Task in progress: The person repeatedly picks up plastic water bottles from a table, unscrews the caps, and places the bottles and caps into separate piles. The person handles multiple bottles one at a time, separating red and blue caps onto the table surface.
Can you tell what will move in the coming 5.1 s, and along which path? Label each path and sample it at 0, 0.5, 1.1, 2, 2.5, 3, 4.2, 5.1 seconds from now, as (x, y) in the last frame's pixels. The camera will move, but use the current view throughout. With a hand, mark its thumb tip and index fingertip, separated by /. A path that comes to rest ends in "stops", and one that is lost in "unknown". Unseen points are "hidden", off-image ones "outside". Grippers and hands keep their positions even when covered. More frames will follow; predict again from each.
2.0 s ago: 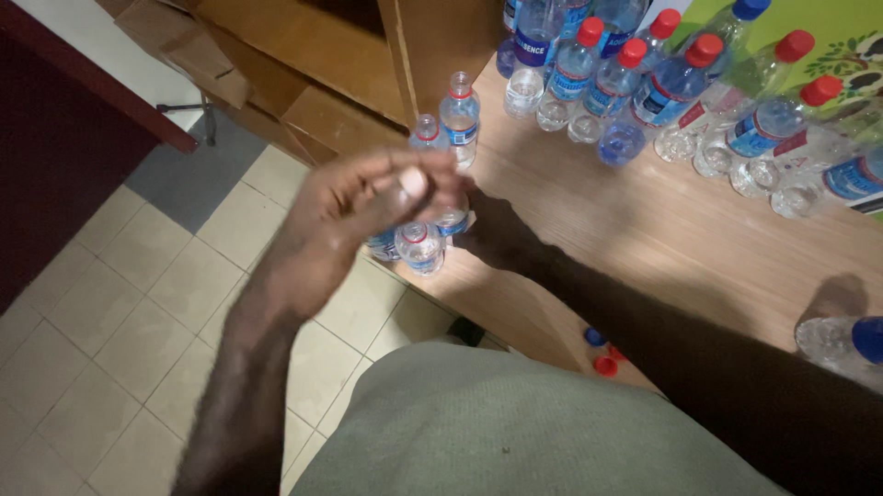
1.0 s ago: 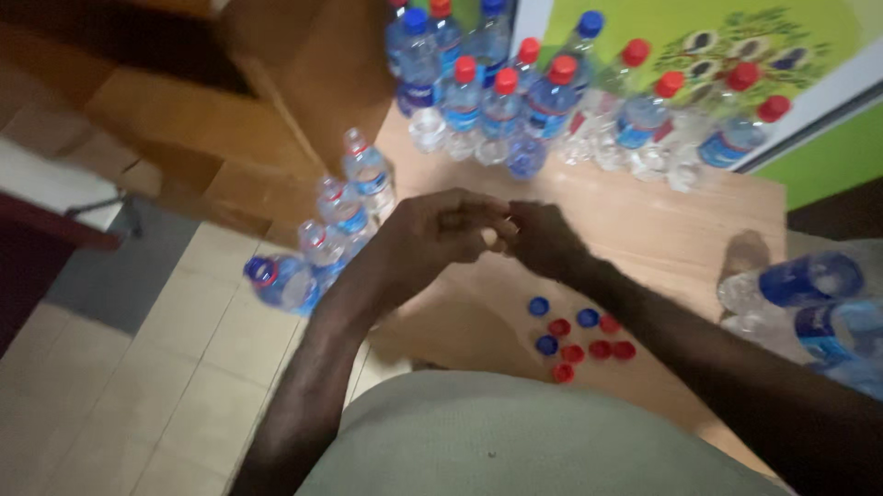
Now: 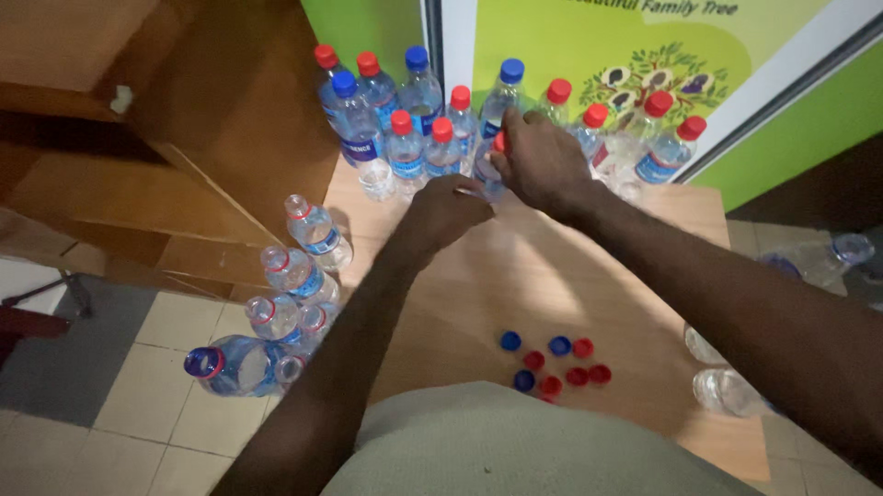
blue-tinted bottle with red neck ring: (490, 172) (504, 264) (503, 311) (501, 331) (490, 340) (485, 340) (436, 315) (344, 277)
red bottle cap: (501, 142) hidden hidden hidden (532, 290) (537, 287) hidden (515, 354)
left hand: (493, 212)/(477, 190) (547, 267)/(514, 200) (542, 321)/(540, 264) (543, 349)/(555, 293) (526, 359)/(537, 298) (522, 360)/(529, 303) (462, 342)/(452, 286) (245, 217)/(235, 187)
right hand: (494, 159)/(513, 127) (503, 199)/(542, 210) (521, 254)/(553, 258) (542, 276)/(565, 289) (545, 295)/(558, 301) (542, 314)/(526, 285) (443, 354)/(450, 291) (351, 306)/(345, 258)

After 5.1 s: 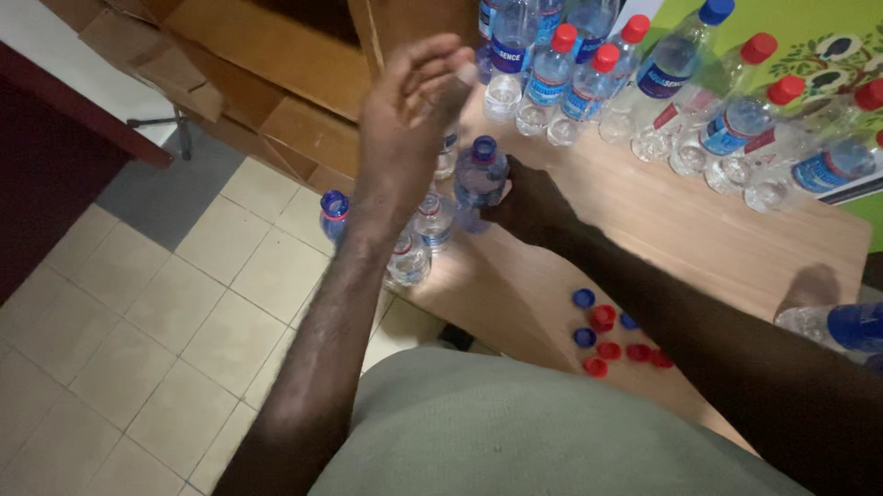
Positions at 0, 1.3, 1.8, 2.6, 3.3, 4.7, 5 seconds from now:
blue-tinted bottle with red neck ring: (479, 183) (458, 177) stops
small clear bottle with blue label and red neck ring: (582, 101) (582, 101) (573, 108) (616, 156) (601, 283) (562, 290) (565, 290)
red bottle cap: (606, 56) (606, 56) (623, 79) (657, 122) (677, 247) (650, 304) (645, 309)
left hand: (468, 78)/(450, 44) (426, 53)/(434, 46) (545, 35)/(543, 20) (670, 170)/(655, 88) (655, 309)/(667, 267) (617, 325)/(608, 261) (621, 325)/(611, 269)
right hand: (479, 214)/(486, 164) (514, 197)/(520, 162) (582, 63)/(623, 15) (645, 120)/(680, 128) (692, 262)/(693, 240) (651, 309)/(654, 299) (637, 324)/(640, 325)

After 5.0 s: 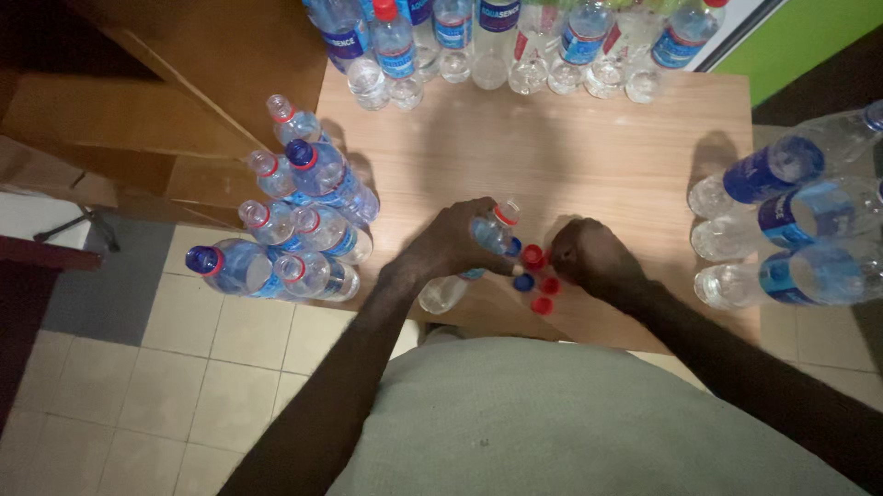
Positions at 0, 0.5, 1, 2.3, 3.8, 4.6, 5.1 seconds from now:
small clear bottle with blue label and red neck ring: (473, 254) (470, 229) (466, 171) hidden (368, 135) stops
clear bottle with dark blue label: (346, 40) (346, 40) (346, 40) hidden (383, 46) (386, 65) (492, 85)
blue bottle cap: hidden hidden hidden hidden outside (390, 1) (492, 4)
left hand: (516, 274)/(504, 221) (509, 253)/(491, 203) (497, 201)/(460, 117) (314, 48)/(294, 4) (286, 10)/outside outside (507, 65)/outside
right hand: (557, 262)/(560, 261) (546, 259)/(546, 234) (463, 215)/(467, 176) (375, 160)/(367, 132) outside (370, 20)/outside (463, 15)/outside

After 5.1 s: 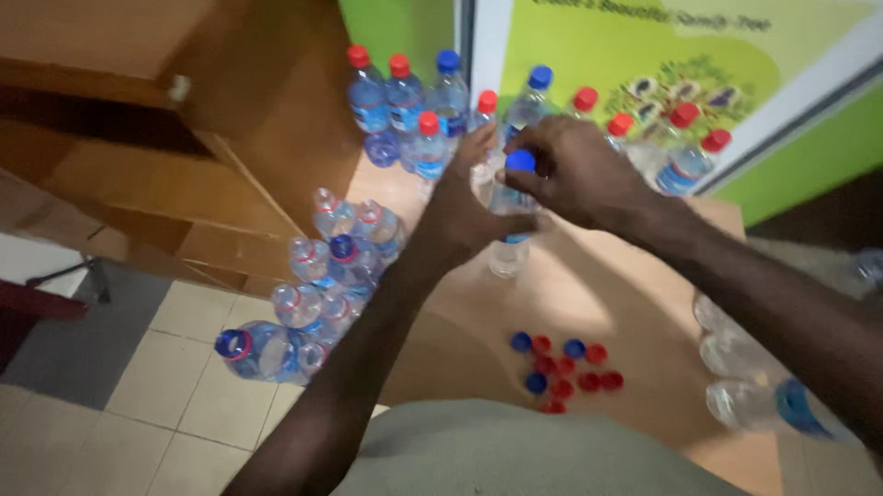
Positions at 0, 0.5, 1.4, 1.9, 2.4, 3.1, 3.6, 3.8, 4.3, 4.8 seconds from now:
clear bottle with dark blue label: (513, 218) (578, 291) (594, 315) (718, 336) (862, 454) outside (855, 485) (846, 483) (840, 466) (840, 466)
blue bottle cap: (520, 163) (591, 243) (608, 403) stops
left hand: (539, 220)/(496, 126) (612, 305)/(616, 263) (656, 323)/(621, 282) (782, 346)/(760, 305) outside (786, 400)/(784, 381) (762, 396)/(755, 379) (751, 390)/(741, 373) (709, 366)/(711, 348) (599, 297)/(610, 285)
right hand: (505, 179)/(516, 154) (586, 258)/(615, 251) (630, 415)/(633, 402) (633, 422)/(648, 408) (719, 473)/(748, 449) outside (778, 474)/(800, 482) (765, 477)/(795, 483) outside (679, 418)/(668, 403)

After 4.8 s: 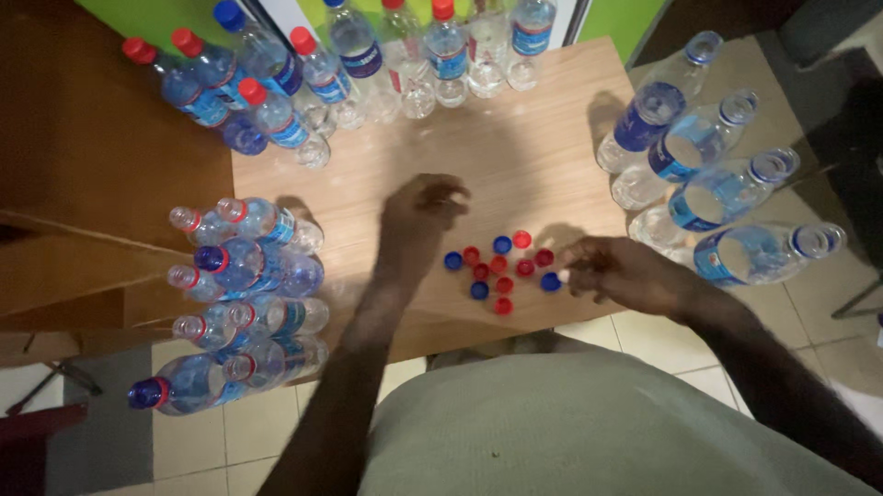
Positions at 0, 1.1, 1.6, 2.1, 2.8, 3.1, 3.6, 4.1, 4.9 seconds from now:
small clear bottle with blue label and red neck ring: (286, 125) (276, 116) (276, 129) (380, 165) (408, 220) (396, 243) (415, 236) (418, 269) (410, 273)
red bottle cap: (252, 91) (237, 82) (244, 93) (350, 131) (421, 193) (439, 208) (451, 194) (436, 223) (429, 223)
left hand: (454, 200)/(459, 183) (254, 97)/(213, 82) (260, 96)/(234, 89) (358, 143)/(326, 124) (422, 238)/(398, 207) (426, 252)/(400, 212) (437, 253)/(415, 224) (438, 285)/(430, 254) (423, 291)/(411, 263)
right hand: (568, 278)/(563, 266) (441, 187)/(446, 177) (451, 195)/(455, 184) (403, 200)/(402, 131) (431, 196)/(431, 186) (412, 188)/(460, 229) (419, 195)/(459, 217) (441, 240)/(415, 220) (430, 238)/(409, 226)

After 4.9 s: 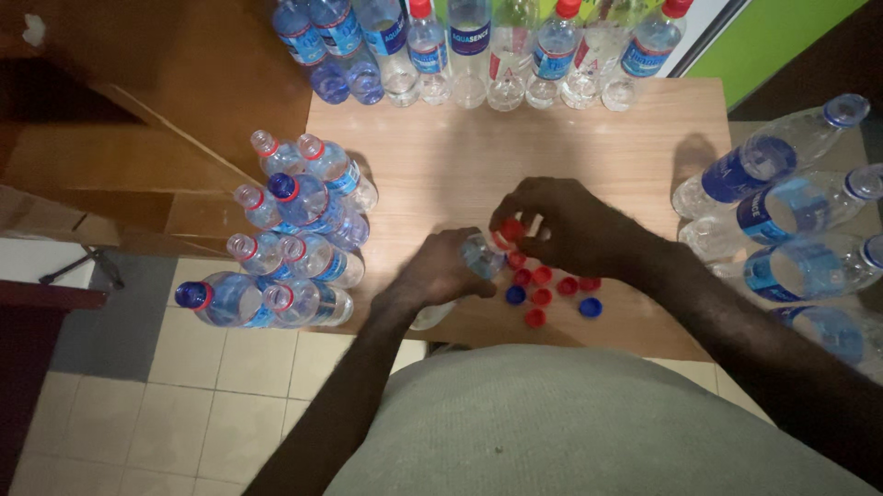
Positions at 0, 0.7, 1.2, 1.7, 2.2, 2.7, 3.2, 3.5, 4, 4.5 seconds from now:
small clear bottle with blue label and red neck ring: (466, 271) (434, 258) (425, 248) (414, 223) (379, 276) (341, 321) (348, 317) (334, 313) (328, 313) (325, 306)
left hand: (489, 296)/(482, 263) (460, 277)/(448, 247) (456, 265)/(427, 217) (432, 227)/(390, 169) (284, 144)/(268, 116) (282, 164)/(273, 133) (305, 191)/(316, 154) (71, 231)/(111, 186) (275, 368)/(293, 353) (329, 347)/(333, 327)
right hand: (518, 246)/(500, 227) (525, 245)/(528, 238) (502, 256)/(496, 218) (421, 256)/(416, 213) (386, 303)/(376, 266) (353, 347)/(334, 305) (358, 338)/(350, 302) (346, 341)/(332, 298) (337, 341)/(326, 294) (339, 333)/(323, 286)

